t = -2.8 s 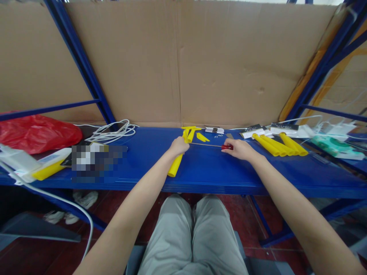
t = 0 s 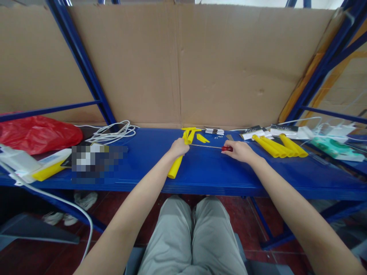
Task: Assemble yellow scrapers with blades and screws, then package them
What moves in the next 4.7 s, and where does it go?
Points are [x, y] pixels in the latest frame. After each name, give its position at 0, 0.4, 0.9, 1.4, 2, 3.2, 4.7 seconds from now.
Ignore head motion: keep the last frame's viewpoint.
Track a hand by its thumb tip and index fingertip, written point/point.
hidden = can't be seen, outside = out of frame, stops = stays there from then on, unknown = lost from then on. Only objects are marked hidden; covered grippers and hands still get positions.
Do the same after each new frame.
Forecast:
yellow plastic scraper: [179, 157] [179, 157] [180, 157] [181, 156] [179, 149] [179, 149] [190, 148]
red-handled screwdriver: [218, 148] [218, 148] [218, 149] [219, 148] [224, 145] [218, 144] [214, 142]
left hand: [186, 148]/[187, 148] [186, 148]/[188, 147] [187, 147]/[188, 148] [189, 145]/[189, 146] [189, 135]/[190, 137] [196, 144]/[194, 137] [192, 151]/[196, 139]
right hand: [223, 151]/[225, 150] [223, 151]/[224, 150] [223, 151]/[224, 151] [223, 151]/[224, 150] [225, 149]/[226, 148] [224, 147]/[223, 144] [217, 139]/[217, 139]

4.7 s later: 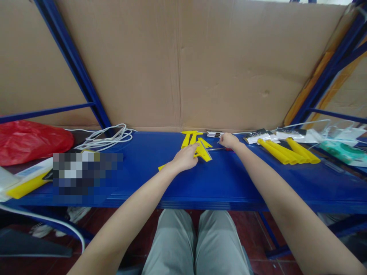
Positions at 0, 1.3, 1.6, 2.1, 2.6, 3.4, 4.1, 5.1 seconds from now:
right hand: [220, 143]/[220, 143] [221, 142]/[220, 142] [223, 142]/[221, 143] [213, 142]/[212, 145] [206, 148]/[206, 151] [211, 150]/[202, 152] [210, 149]/[203, 153] [208, 152]/[204, 154]

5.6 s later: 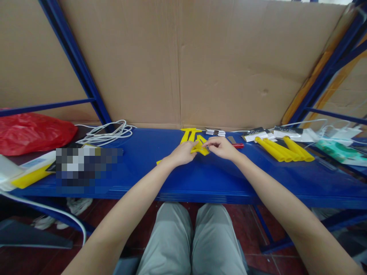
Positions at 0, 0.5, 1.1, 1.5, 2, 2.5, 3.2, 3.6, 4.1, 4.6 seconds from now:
yellow plastic scraper: [190, 151] [191, 151] [200, 147] [201, 148] [193, 145] [195, 159] [195, 159] [194, 161] stops
left hand: [195, 152]/[200, 144] [196, 152]/[200, 144] [195, 156]/[205, 144] [194, 153]/[206, 145] [195, 148]/[204, 137] [205, 153]/[206, 138] [204, 157]/[203, 145] [203, 157]/[203, 146] [201, 158]/[202, 147] [202, 155]/[201, 150]
right hand: [209, 146]/[202, 149] [207, 144]/[203, 142] [206, 145]/[204, 138] [206, 143]/[205, 137] [215, 136]/[213, 132] [225, 137]/[222, 137] [226, 139]/[224, 141] [226, 136]/[223, 137] [204, 143]/[206, 143] [203, 145]/[204, 144]

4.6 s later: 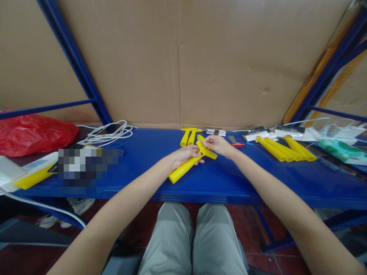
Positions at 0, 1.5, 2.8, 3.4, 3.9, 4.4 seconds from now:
yellow plastic scraper: [192, 161] [193, 161] [189, 156] [184, 151] [186, 157] [187, 159]
red-handled screwdriver: [233, 145] [233, 145] [224, 145] [225, 145] [227, 138] [226, 141]
left hand: [203, 155]/[201, 150] [204, 155]/[202, 147] [199, 147]/[196, 139] [190, 141]/[187, 134] [195, 149]/[191, 141] [197, 149]/[193, 141]
right hand: [204, 145]/[204, 144] [202, 145]/[201, 138] [227, 142]/[225, 144] [229, 145]/[229, 145] [232, 141]/[232, 139] [230, 143]/[231, 141]

